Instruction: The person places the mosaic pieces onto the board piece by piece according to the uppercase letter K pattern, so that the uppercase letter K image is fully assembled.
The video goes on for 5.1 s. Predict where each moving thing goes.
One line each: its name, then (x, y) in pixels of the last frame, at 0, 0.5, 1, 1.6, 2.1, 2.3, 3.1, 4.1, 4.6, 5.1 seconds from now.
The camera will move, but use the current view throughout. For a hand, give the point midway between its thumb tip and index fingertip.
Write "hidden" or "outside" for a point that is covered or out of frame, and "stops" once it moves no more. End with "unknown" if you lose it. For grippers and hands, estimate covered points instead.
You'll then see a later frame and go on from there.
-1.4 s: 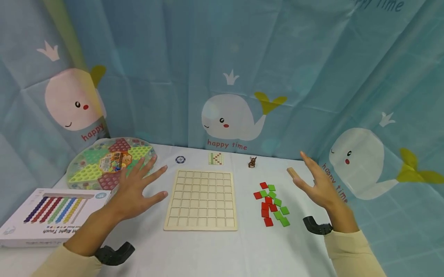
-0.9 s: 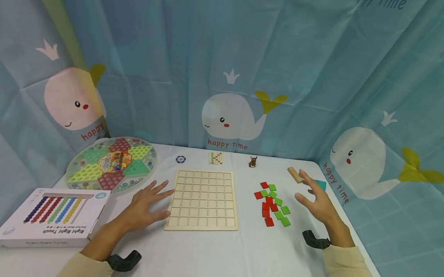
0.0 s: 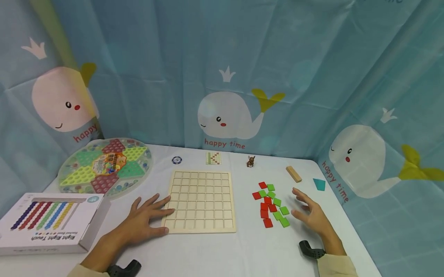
green square mosaic tile: (284, 211) (284, 211) (285, 209) (290, 197) (281, 183) (273, 179) (227, 164) (190, 168) (186, 173) (185, 175)
right hand: (289, 201) (283, 210) (282, 212) (288, 199) (280, 186) (272, 181) (225, 167) (185, 170) stops

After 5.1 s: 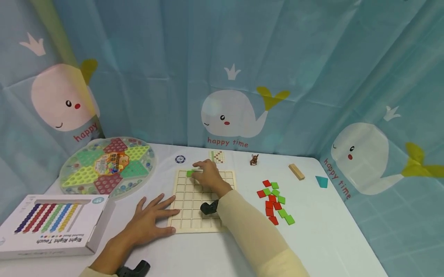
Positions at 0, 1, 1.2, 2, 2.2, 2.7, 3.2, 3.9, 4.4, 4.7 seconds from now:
green square mosaic tile: (289, 220) (289, 220) (289, 220) (289, 220) (289, 220) (289, 220) (290, 221) (295, 215) (286, 200) (274, 189)
right hand: (186, 170) (225, 178) (239, 184) (286, 200) (288, 205) (287, 217) (287, 222) (291, 217) (284, 203) (270, 193)

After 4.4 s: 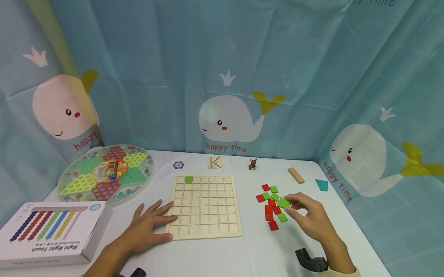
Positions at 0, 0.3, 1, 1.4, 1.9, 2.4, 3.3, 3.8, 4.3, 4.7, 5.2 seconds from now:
green square mosaic tile: (284, 202) (272, 191) (223, 173) (205, 175) (191, 182) (188, 185) stops
right hand: (282, 206) (268, 195) (218, 177) (200, 176) (186, 183) (183, 186) (185, 183) (204, 179) (244, 190) (267, 196) (281, 206)

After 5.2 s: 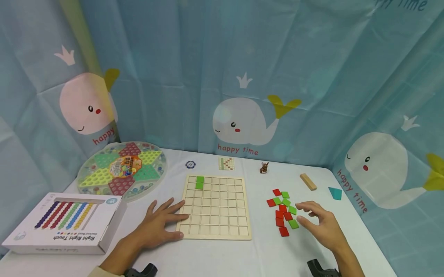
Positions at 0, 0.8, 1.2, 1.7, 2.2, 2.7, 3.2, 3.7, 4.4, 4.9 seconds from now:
green square mosaic tile: (293, 224) (293, 224) (294, 224) (302, 220) (293, 208) (268, 189) (235, 180) (212, 182) (200, 188) (198, 192)
right hand: (293, 212) (290, 226) (292, 227) (299, 222) (291, 210) (266, 193) (232, 184) (208, 184) (196, 191) (194, 194)

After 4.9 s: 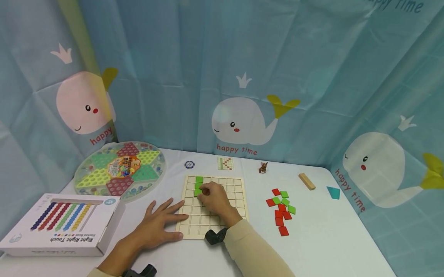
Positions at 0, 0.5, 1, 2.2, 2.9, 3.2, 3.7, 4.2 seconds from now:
right hand: (194, 194) (195, 194) (195, 194) (264, 190) (292, 196) (292, 201) (289, 209) (289, 211)

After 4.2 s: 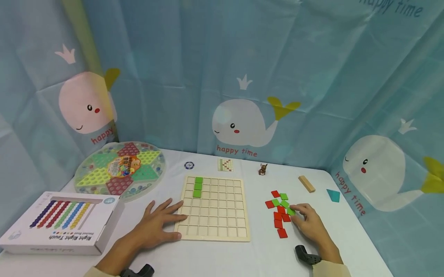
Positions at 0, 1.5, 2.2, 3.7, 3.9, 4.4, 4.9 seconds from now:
green square mosaic tile: (291, 211) (288, 189) (250, 182) (197, 200) stops
right hand: (288, 213) (285, 191) (245, 184) (192, 201) (191, 202) (194, 200) (219, 195)

